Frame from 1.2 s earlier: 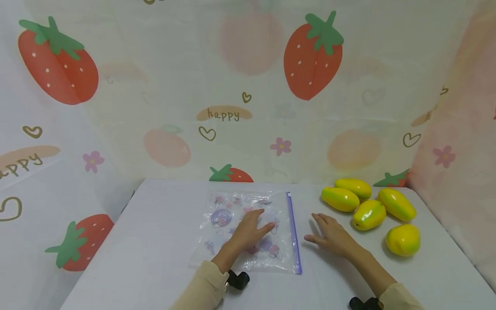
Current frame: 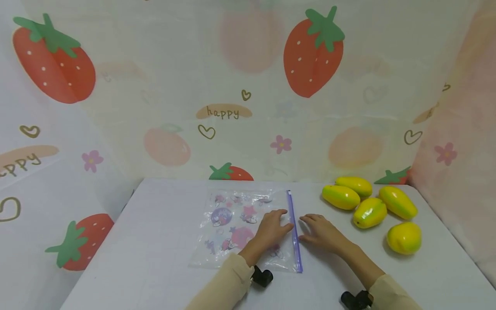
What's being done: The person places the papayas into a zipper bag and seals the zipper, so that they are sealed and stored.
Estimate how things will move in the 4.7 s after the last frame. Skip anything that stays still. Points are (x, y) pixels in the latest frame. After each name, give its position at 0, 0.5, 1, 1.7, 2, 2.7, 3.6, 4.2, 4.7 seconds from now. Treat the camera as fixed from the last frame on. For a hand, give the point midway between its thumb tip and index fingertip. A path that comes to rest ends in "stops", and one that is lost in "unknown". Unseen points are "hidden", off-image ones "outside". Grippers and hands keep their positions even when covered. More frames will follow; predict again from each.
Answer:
left hand: (284, 214) (287, 217) (286, 217) (283, 217) (283, 220) (283, 225) stops

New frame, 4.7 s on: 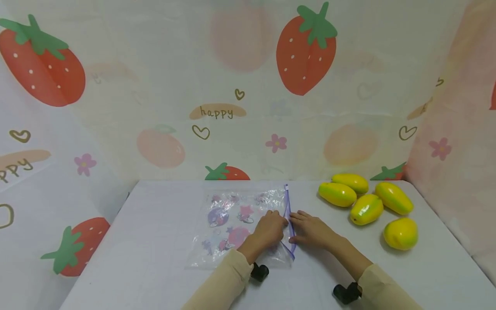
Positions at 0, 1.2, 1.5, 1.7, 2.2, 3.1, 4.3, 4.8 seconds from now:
right hand: (283, 224) (301, 205) (310, 197) (316, 193) (326, 188) (324, 185) (325, 189) (326, 189)

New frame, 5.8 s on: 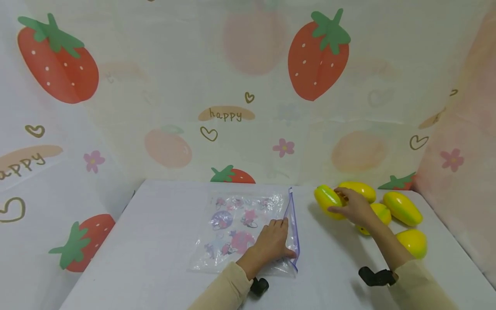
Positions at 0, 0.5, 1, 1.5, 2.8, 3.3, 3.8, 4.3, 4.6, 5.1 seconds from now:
yellow-green papaya: (330, 201) (318, 207) (307, 211) (303, 214) (300, 217) (299, 218) (300, 220) (293, 218) (292, 219) (291, 214)
left hand: (285, 231) (284, 229) (285, 230) (285, 229) (278, 216) (277, 219) (280, 214) stops
right hand: (321, 196) (311, 199) (302, 202) (297, 205) (292, 208) (292, 211) (290, 212) stops

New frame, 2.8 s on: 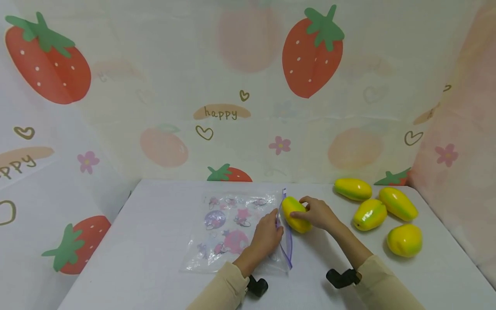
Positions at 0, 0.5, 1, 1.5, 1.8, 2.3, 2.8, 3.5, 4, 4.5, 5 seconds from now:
yellow-green papaya: (297, 214) (296, 216) (297, 218) (290, 216) (290, 217) (288, 212) (282, 206) (275, 205) (268, 208) stops
right hand: (289, 206) (289, 209) (287, 210) (287, 208) (286, 210) (286, 206) (281, 201) (280, 203) (280, 211) (292, 204) (309, 197)

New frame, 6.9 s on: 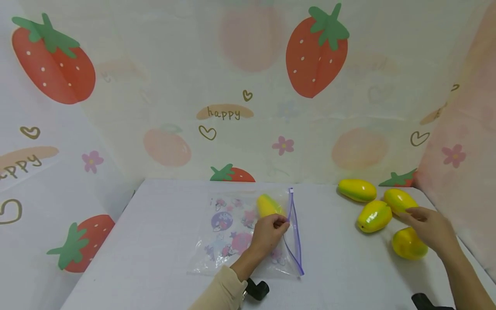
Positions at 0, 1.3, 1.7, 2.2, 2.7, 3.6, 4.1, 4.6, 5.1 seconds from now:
yellow-green papaya: (409, 243) (407, 242) (407, 242) (407, 241) (405, 237) (396, 227) (387, 220) (369, 214) (347, 212)
right hand: (390, 208) (401, 227) (400, 229) (401, 227) (399, 223) (391, 212) (381, 206) (359, 200) (338, 200)

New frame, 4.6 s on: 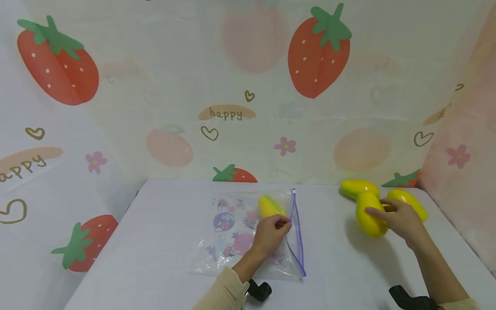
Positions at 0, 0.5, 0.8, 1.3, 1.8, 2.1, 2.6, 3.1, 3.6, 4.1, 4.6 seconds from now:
yellow-green papaya: (372, 214) (350, 213) (340, 213) (324, 217) (308, 217) (300, 222) (291, 218) (285, 212) (276, 209) stops
right hand: (362, 201) (340, 201) (329, 201) (314, 205) (299, 205) (291, 208) (288, 211) (288, 211) (284, 210) (289, 207) (303, 203)

